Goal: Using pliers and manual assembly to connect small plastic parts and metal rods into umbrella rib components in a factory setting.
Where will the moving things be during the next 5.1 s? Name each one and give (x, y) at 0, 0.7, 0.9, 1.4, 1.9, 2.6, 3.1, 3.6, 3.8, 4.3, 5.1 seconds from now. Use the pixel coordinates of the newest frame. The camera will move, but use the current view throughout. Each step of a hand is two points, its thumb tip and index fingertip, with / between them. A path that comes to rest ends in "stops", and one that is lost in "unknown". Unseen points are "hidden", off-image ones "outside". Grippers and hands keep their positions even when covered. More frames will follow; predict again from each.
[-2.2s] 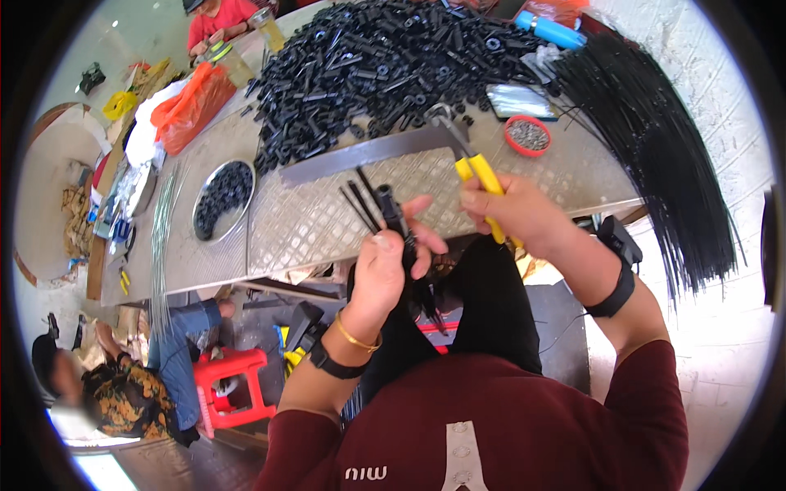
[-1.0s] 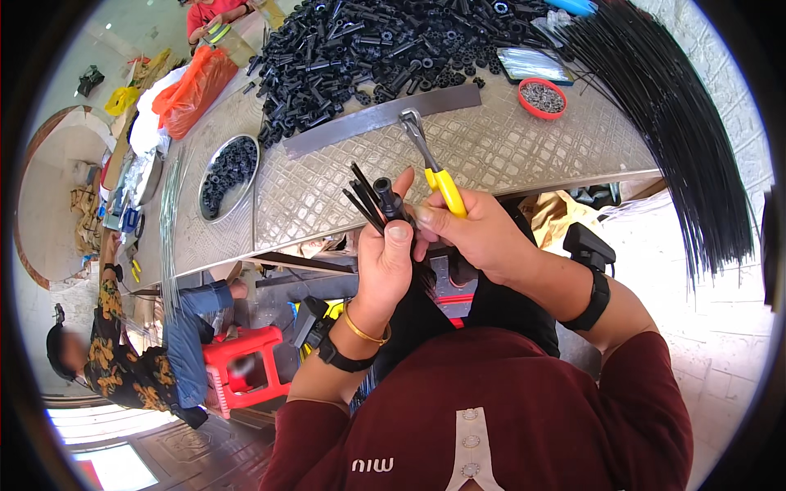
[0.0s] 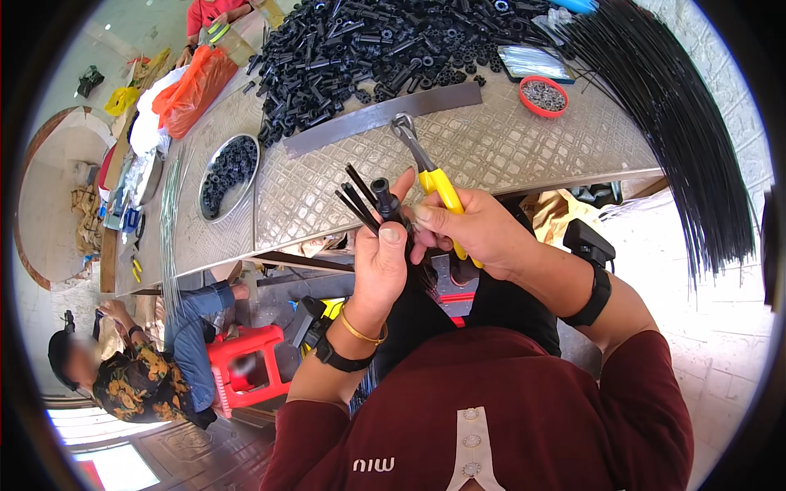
yellow-handled pliers: (432, 176) (435, 178) (435, 178) (415, 185) (449, 243) (438, 236) (439, 256) (440, 245) (476, 230) (502, 174) (527, 141)
bundle of black umbrella ribs: (395, 231) (398, 232) (399, 232) (396, 238) (373, 251) (364, 251) (374, 261) (376, 245) (398, 238) (371, 222) (464, 267)
left hand: (385, 228)/(408, 178) (392, 232)/(413, 180) (393, 231)/(413, 181) (390, 241)/(409, 190) (430, 269)/(403, 233) (423, 265)/(391, 226) (415, 265)/(392, 245) (415, 254)/(391, 237) (444, 260)/(419, 227) (407, 225)/(384, 194) (365, 259)/(413, 267)
right hand: (421, 211)/(423, 228) (423, 216)/(427, 235) (423, 216)/(430, 236) (420, 229)/(423, 222) (492, 261)/(489, 247) (478, 240)/(466, 221) (474, 273)/(466, 258) (464, 262)/(453, 247) (504, 247)/(486, 225) (529, 189)/(522, 172) (654, 291)/(594, 252)

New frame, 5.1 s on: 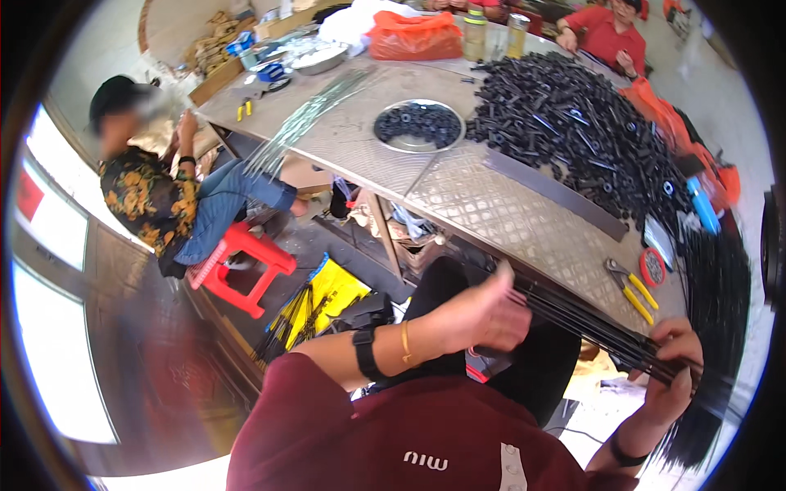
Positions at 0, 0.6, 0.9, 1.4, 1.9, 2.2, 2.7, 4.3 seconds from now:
bundle of black umbrella ribs: (589, 325) (532, 323) (536, 336) (533, 328) (526, 318) (518, 305) (517, 303) (535, 279)
left hand: (513, 277)/(527, 308) (546, 318)/(550, 302) (535, 331)/(539, 316) (534, 334)/(546, 305) (532, 307)/(530, 289) (523, 294)/(529, 265) (386, 142)/(375, 138) (537, 204)/(531, 210)
right hand: (687, 373)/(660, 354) (512, 334)/(519, 323) (540, 345)/(534, 340) (537, 338)/(535, 339) (514, 318)/(511, 311) (519, 303)/(512, 297) (515, 307)/(506, 304) (524, 264)/(515, 281)

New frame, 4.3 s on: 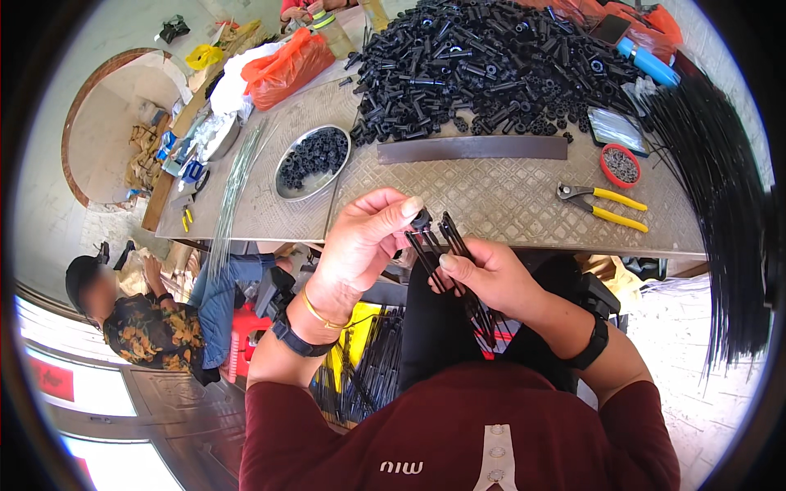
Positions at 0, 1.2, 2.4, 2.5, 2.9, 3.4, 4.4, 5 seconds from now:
bundle of black umbrella ribs: (457, 273) (462, 287) (452, 337) (459, 338) (446, 296) (431, 296) (455, 297) (475, 304)
small black plastic ring cap: (419, 220) (423, 243) (459, 300) (464, 315) (422, 262) (414, 280) (436, 272) (454, 267)
left hand: (409, 201)/(410, 207) (422, 266)/(424, 234) (447, 328)/(480, 233) (448, 336)/(489, 244) (425, 280)/(422, 243) (420, 301)/(428, 272) (463, 285)/(450, 276) (476, 281)/(466, 263)
right hand: (441, 259)/(448, 276) (445, 272)/(447, 280) (452, 345)/(440, 314) (445, 345)/(434, 328) (417, 292)/(424, 302) (410, 308)/(414, 305) (463, 254)/(462, 262) (484, 288)/(477, 265)

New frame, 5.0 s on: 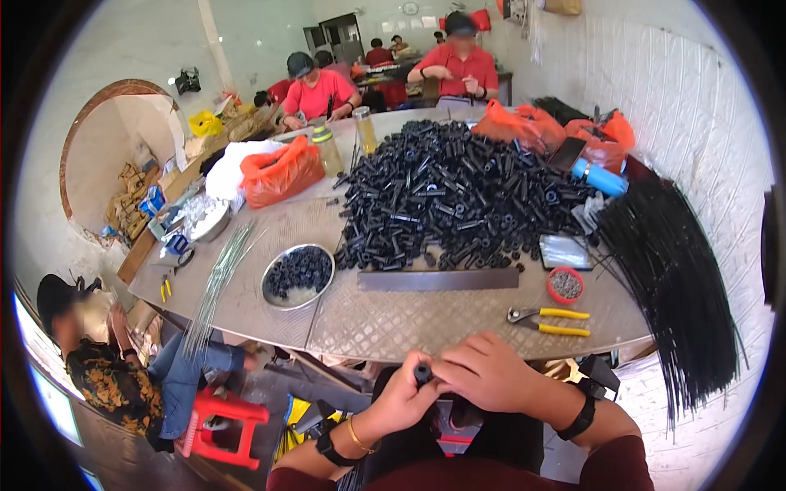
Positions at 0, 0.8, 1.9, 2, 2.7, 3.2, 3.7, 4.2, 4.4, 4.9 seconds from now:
yellow-handled pliers: (547, 320) (540, 314) (484, 382) (484, 384) (485, 420) (481, 410) (476, 417) stops
small black plastic ring cap: (422, 372) (427, 371) hidden hidden (426, 396) (423, 383) stops
left hand: (440, 382)/(433, 368) (418, 351)/(453, 360) (434, 362)/(460, 370) (435, 364)/(459, 371) (457, 431)/(459, 391) (459, 415)/(453, 391) (417, 382)/(454, 383) stops
right hand: (448, 386)/(442, 369) (555, 328)/(558, 314) (513, 404)/(493, 388) (512, 406)/(493, 390) (513, 441)/(479, 429) (523, 445)/(483, 423) (500, 426)/(491, 441) (499, 415)/(491, 430) (500, 417)/(491, 430) (497, 417)/(499, 431)

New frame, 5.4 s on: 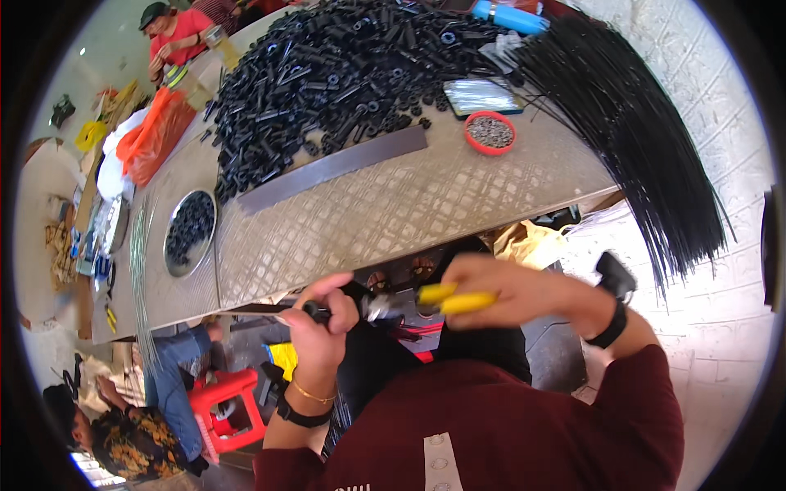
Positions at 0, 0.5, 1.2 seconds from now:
yellow-handled pliers: (432, 300) (478, 117) (491, 98)
bundle of black umbrella ribs: (362, 319) (367, 309) (369, 287)
small black plastic ring cap: (314, 311) (330, 296) hidden
left hand: (275, 315)/(348, 279) (300, 277)/(359, 270) (329, 264)/(371, 266)
right hand: (460, 327)/(451, 309) (503, 134)/(493, 120) (515, 113)/(507, 100)

